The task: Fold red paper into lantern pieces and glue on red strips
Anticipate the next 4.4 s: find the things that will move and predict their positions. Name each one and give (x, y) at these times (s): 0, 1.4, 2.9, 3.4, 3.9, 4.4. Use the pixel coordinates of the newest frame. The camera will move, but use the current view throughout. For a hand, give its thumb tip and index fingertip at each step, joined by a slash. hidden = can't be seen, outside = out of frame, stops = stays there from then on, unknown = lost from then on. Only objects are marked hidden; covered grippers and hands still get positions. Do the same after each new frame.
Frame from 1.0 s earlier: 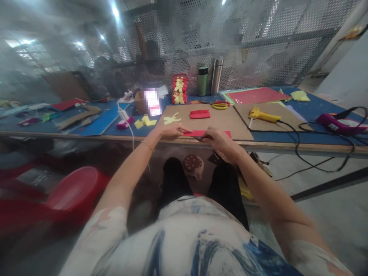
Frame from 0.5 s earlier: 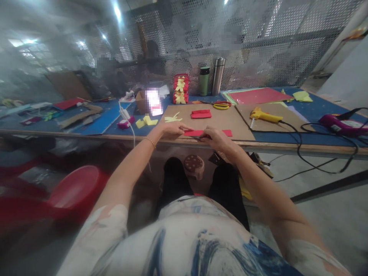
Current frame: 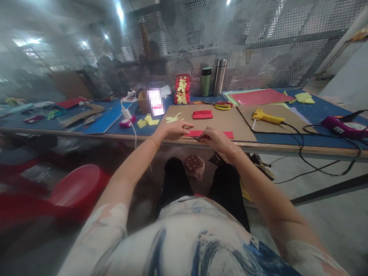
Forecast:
red paper strip: hidden (208, 135) (205, 134) (207, 136) (208, 128) (201, 108)
slim grey craft knife: (197, 139) (195, 139) (227, 110) stops
right hand: (202, 139)/(199, 141) (200, 140)/(197, 141) (216, 124)/(213, 126) (221, 142)/(219, 137) (222, 129)/(221, 134) (205, 109)/(210, 118)

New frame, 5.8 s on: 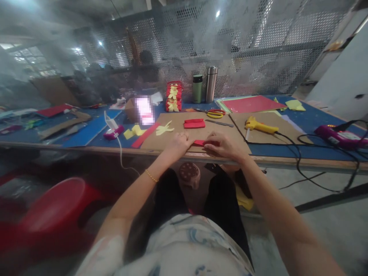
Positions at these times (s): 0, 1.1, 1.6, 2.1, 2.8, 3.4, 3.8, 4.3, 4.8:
right hand: (203, 145)/(203, 148) (207, 145)/(209, 150) (210, 143)/(213, 148) (211, 143)/(212, 146) (211, 142)/(211, 145) (210, 141)/(211, 144) (213, 141)/(215, 143) (223, 143)/(217, 142) (219, 141)/(210, 144)

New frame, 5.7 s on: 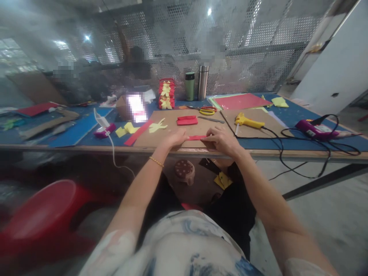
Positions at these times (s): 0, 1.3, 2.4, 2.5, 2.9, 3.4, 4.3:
left hand: (187, 137)/(185, 140) (185, 137)/(188, 138) (185, 137)/(188, 138) (185, 137)/(187, 138) (184, 137)/(187, 138) (175, 137)/(176, 139) (174, 140)/(177, 142)

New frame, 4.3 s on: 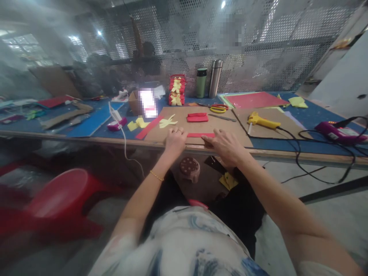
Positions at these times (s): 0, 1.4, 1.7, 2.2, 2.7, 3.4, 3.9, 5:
left hand: (184, 136)/(186, 138) (199, 150)/(192, 136) (199, 150)/(187, 137) (199, 150)/(187, 139) (198, 149)/(185, 139) (196, 149)/(181, 137) (192, 152)/(183, 140) (189, 151)/(182, 139)

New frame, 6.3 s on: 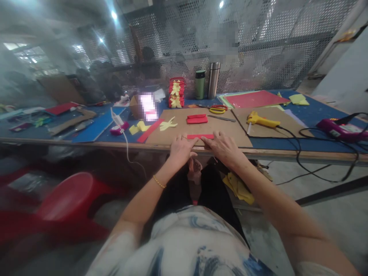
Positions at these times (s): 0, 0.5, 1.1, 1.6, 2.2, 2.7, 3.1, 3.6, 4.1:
left hand: (195, 154)/(197, 139) (195, 154)/(194, 138) (195, 155)/(194, 139) (196, 154)/(196, 139) (195, 154)/(196, 139) (193, 139)/(191, 139) (191, 136)/(194, 139) (192, 133)/(193, 137) (193, 132)/(192, 136)
right hand: (206, 145)/(203, 139) (206, 145)/(204, 140) (208, 145)/(210, 143) (209, 144)/(206, 141) (221, 136)/(213, 135) (211, 136)/(211, 140) (210, 139)/(211, 143) (211, 132)/(210, 137) (211, 132)/(212, 135)

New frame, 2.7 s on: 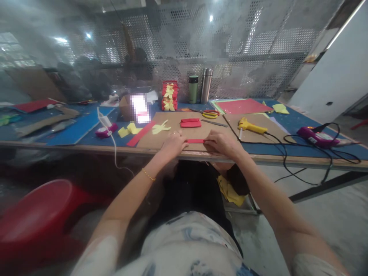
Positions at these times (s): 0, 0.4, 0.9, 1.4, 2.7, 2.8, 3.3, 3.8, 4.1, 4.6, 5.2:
red paper strip: (195, 141) (195, 140) (195, 139) (196, 139) (198, 139) (199, 139) (198, 138) (201, 139) (200, 137) (199, 129) (201, 130)
left hand: (187, 143)/(185, 143) (185, 141)/(187, 144) (186, 137)/(186, 142) (187, 136)/(186, 140) (191, 140)/(193, 141) (192, 139)/(194, 139) (196, 141)/(204, 139) (196, 140)/(200, 139) (200, 137)/(198, 139) (197, 135)/(193, 135) (204, 131)/(195, 135)
right hand: (205, 141)/(205, 144) (204, 143)/(204, 147) (205, 137)/(203, 141) (205, 137)/(205, 139) (206, 137)/(206, 139) (209, 137)/(208, 138) (213, 137)/(208, 137) (212, 138)/(207, 140) (210, 135)/(208, 139) (200, 128)/(204, 134) (203, 122)/(205, 133)

